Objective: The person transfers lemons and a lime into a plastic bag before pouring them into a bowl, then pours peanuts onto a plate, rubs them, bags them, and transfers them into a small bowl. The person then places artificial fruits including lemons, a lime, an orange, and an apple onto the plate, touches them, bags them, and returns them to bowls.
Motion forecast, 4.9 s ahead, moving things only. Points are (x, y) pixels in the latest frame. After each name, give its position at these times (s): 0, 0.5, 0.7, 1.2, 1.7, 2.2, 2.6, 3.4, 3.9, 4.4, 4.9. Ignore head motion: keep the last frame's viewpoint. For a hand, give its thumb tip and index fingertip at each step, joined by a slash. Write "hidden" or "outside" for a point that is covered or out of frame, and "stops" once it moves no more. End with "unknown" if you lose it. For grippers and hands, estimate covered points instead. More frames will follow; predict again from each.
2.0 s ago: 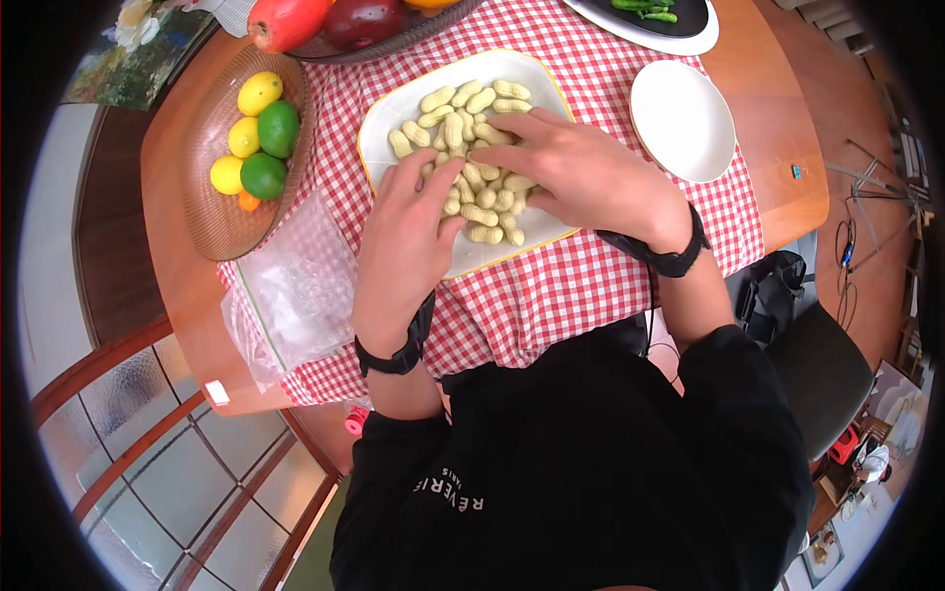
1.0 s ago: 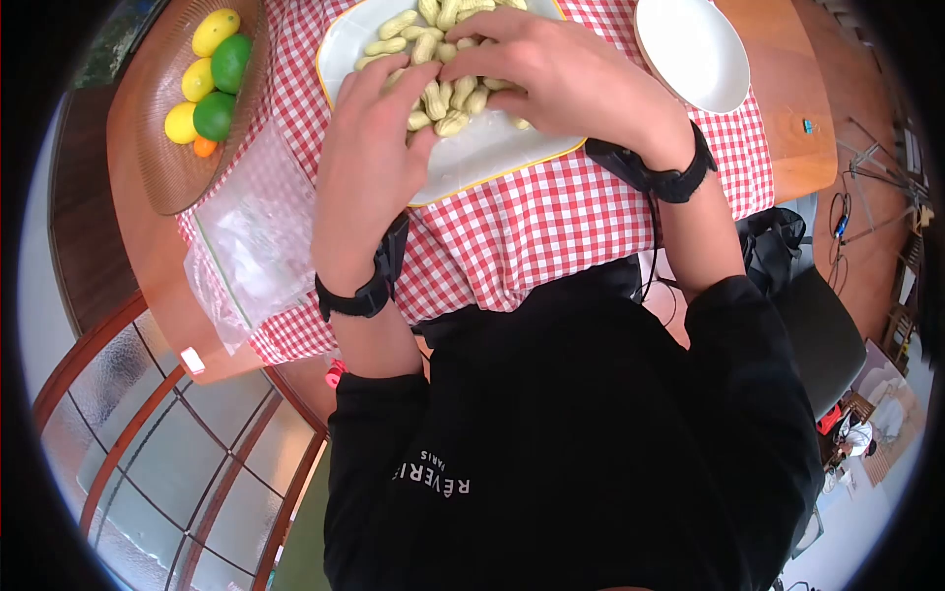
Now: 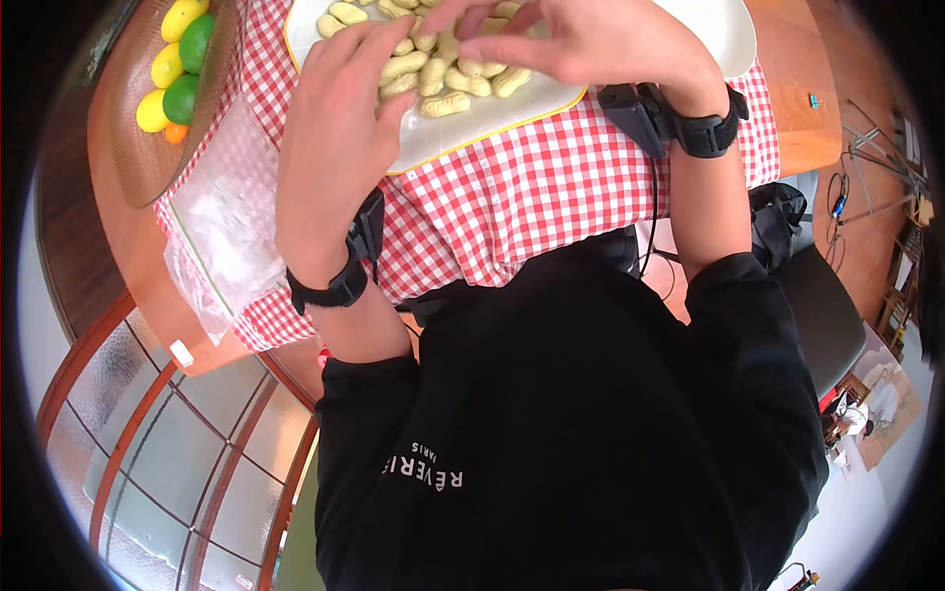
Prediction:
pile of peanuts in shells: (431, 47) (441, 49) (438, 51) (441, 37) (431, 15) (426, 13) (439, 39) (443, 53) (453, 60) (448, 75) (447, 76)
left hand: (404, 97)/(409, 22) (428, 85)/outside (424, 77)/(401, 12) (406, 76)/(398, 41) (395, 61)/(395, 39) (392, 43)/(396, 21) (387, 46)/(386, 26) (438, 118)/(440, 93) (438, 96)/(438, 65) (420, 67)/(418, 41) (424, 68)/(419, 36)
right hand: (483, 47)/(445, 27) (488, 40)/outside (487, 39)/(446, 11) (474, 3)/outside (457, 27)/(441, 1) (457, 39)/(440, 12) (459, 29)/(436, 5) (542, 51)/(531, 44) (519, 41)/(515, 26) (485, 52)/(457, 41) (482, 50)/(454, 35)

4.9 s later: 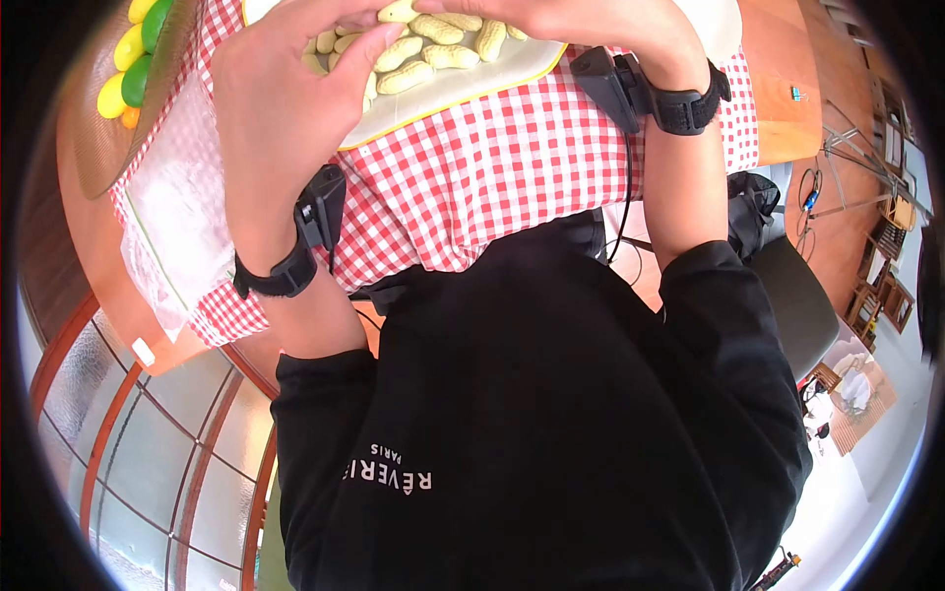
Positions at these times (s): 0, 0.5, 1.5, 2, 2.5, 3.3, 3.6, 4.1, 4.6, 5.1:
pile of peanuts in shells: (406, 41) (405, 39) (406, 34) (379, 16) (404, 15) (395, 22) (386, 19) outside outside outside
left hand: (382, 34)/(380, 0) (375, 30)/outside (358, 24)/outside (362, 70)/(374, 7) (347, 68)/outside (338, 48)/outside (335, 93)/(344, 10) (346, 55)/(361, 19) (378, 92)/(386, 42) (356, 52)/(368, 24)
right hand: (447, 11)/outside (453, 10)/outside outside (449, 44)/(444, 43) outside outside outside outside (470, 60)/(422, 31) (450, 9)/outside

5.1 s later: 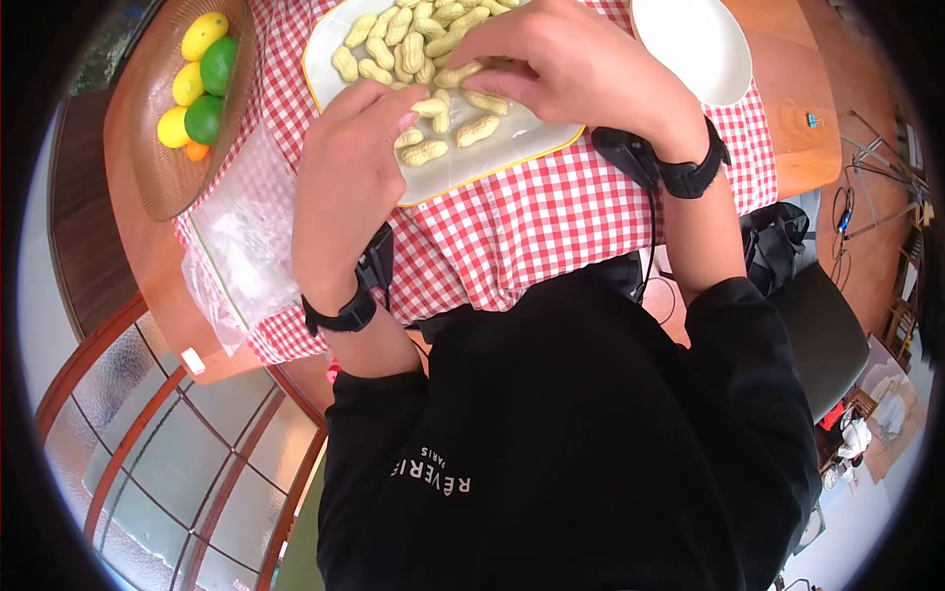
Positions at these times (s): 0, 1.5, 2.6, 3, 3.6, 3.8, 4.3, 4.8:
pile of peanuts in shells: (425, 66) (437, 80) (445, 86) (435, 94) (431, 86) (428, 83) (440, 87) (430, 86)
left hand: (412, 123)/(420, 97) (407, 119)/(384, 52) (426, 126)/(413, 69) (425, 116)/(409, 60) (427, 133)/(405, 57) (441, 140)/(430, 67) (410, 118)/(406, 69) (411, 143)/(414, 78)
right hand: (490, 91)/(477, 76) (494, 75)/(464, 22) (490, 105)/(445, 55) (490, 136)/(473, 119) (490, 123)/(435, 67) (477, 106)/(436, 75) (490, 68)/(459, 31) (510, 101)/(468, 71)

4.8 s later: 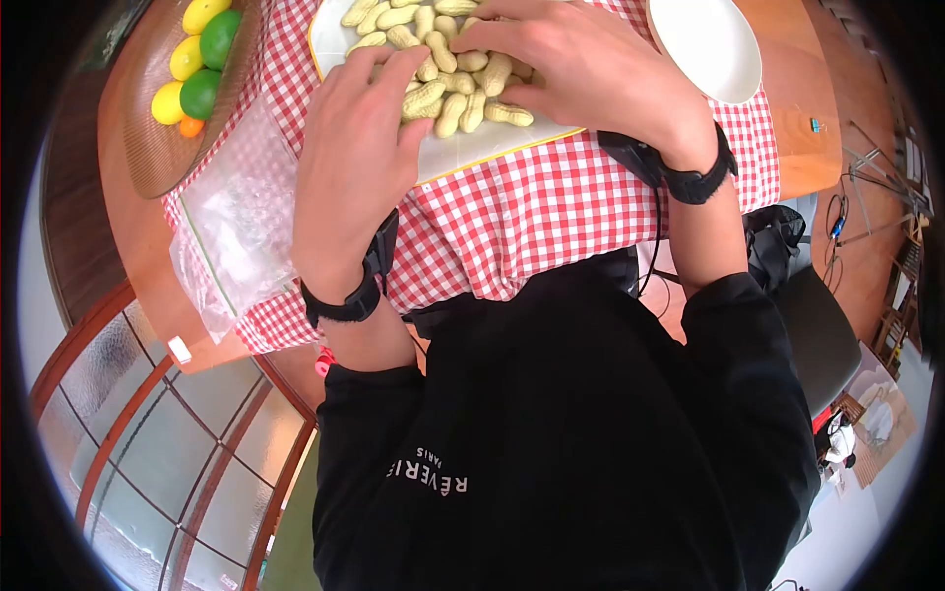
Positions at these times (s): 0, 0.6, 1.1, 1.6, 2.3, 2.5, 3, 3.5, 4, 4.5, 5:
pile of peanuts in shells: (443, 62) (453, 60) (446, 62) (444, 46) (440, 60) (435, 54) (451, 57) (438, 32) (461, 55) (459, 55) (450, 49)
left hand: (419, 120)/(427, 53) (415, 91)/(425, 43) (419, 98)/(406, 31) (429, 105)/(437, 69) (422, 139)/(424, 77) (425, 132)/(433, 85) (418, 122)/(420, 58) (411, 102)/(424, 50) (449, 110)/(427, 37) (449, 101)/(438, 34) (429, 104)/(422, 72)
right hand: (527, 82)/(484, 49) (510, 46)/(487, 18) (533, 98)/(490, 56) (511, 66)/(488, 47) (499, 79)/(483, 55) (491, 66)/(470, 48) (515, 45)/(498, 18) (503, 52)/(470, 30) (514, 59)/(475, 4) (495, 30)/(463, 9) (501, 69)/(474, 54)

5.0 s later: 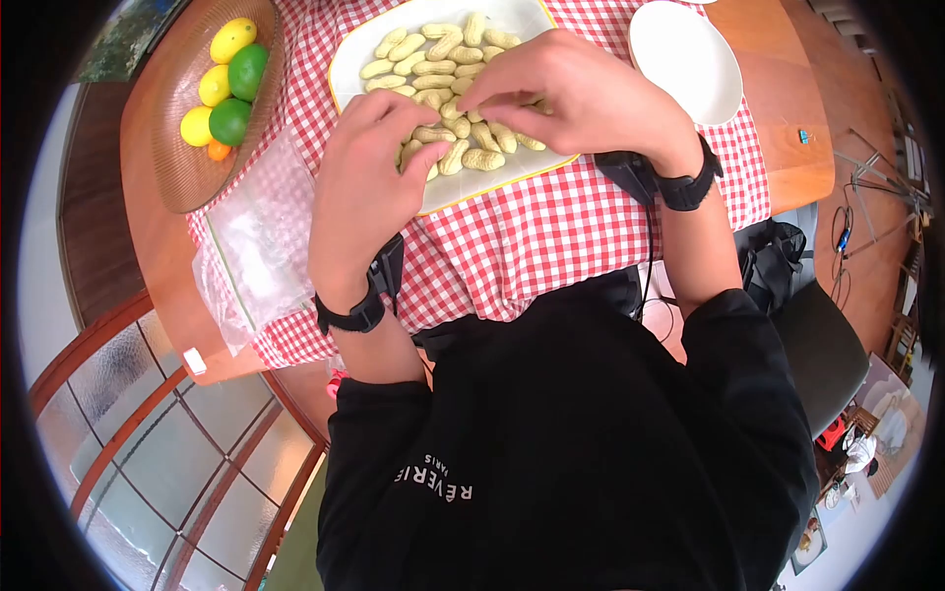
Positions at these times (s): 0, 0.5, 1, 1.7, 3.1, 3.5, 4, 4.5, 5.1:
pile of peanuts in shells: (452, 93) (459, 90) (461, 92) (458, 87) (453, 78) (470, 79) (451, 76) (439, 83) (411, 110)
left hand: (435, 142)/(428, 114) (425, 148)/(420, 100) (421, 141)/(416, 112) (432, 163)/(433, 132) (429, 151)/(446, 121) (418, 123)/(427, 94) (344, 198)/(321, 182) (301, 266)/(289, 249) (305, 288)/(278, 261)
right hand: (495, 110)/(472, 98) (515, 79)/(496, 58) (518, 91)/(495, 75) (512, 93)/(488, 85) (495, 125)/(461, 115) (488, 77)/(465, 62) (491, 155)/(450, 131) (470, 131)/(446, 96) (441, 132)/(437, 83)

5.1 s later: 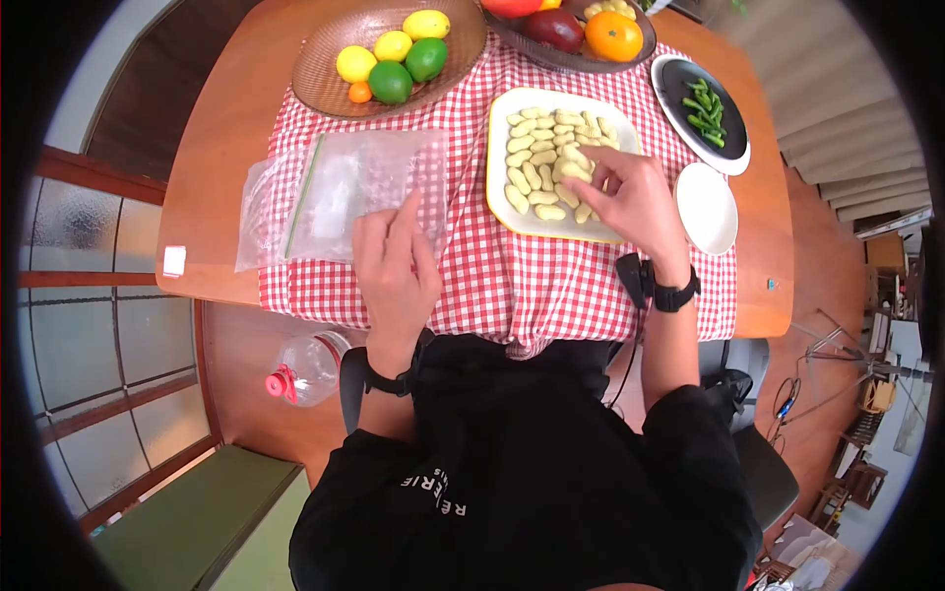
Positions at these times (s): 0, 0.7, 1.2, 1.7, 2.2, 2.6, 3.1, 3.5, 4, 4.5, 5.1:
pile of peanuts in shells: (555, 160) (548, 160) (553, 151) (550, 153) (551, 156) (567, 158) (573, 168) (576, 177) (587, 169) stops
left hand: (407, 230)/(414, 192) (409, 239)/(415, 210) (409, 241)/(414, 215) (410, 241)/(414, 215) (416, 242)/(423, 217) (529, 222)/(553, 166) (539, 194)/(566, 130) (544, 178)/(557, 159) (567, 154)/(571, 142) (554, 139)/(569, 134) (564, 146)/(565, 136)
right hand: (568, 182)/(577, 154) (571, 184)/(572, 152) (543, 211)/(530, 191) (557, 192)/(550, 174) (576, 186)/(564, 167) (600, 197)/(597, 167) (588, 204)/(568, 139) (596, 182)/(585, 157) (593, 156)/(594, 140) (607, 159)/(593, 138) (603, 147)/(601, 135)

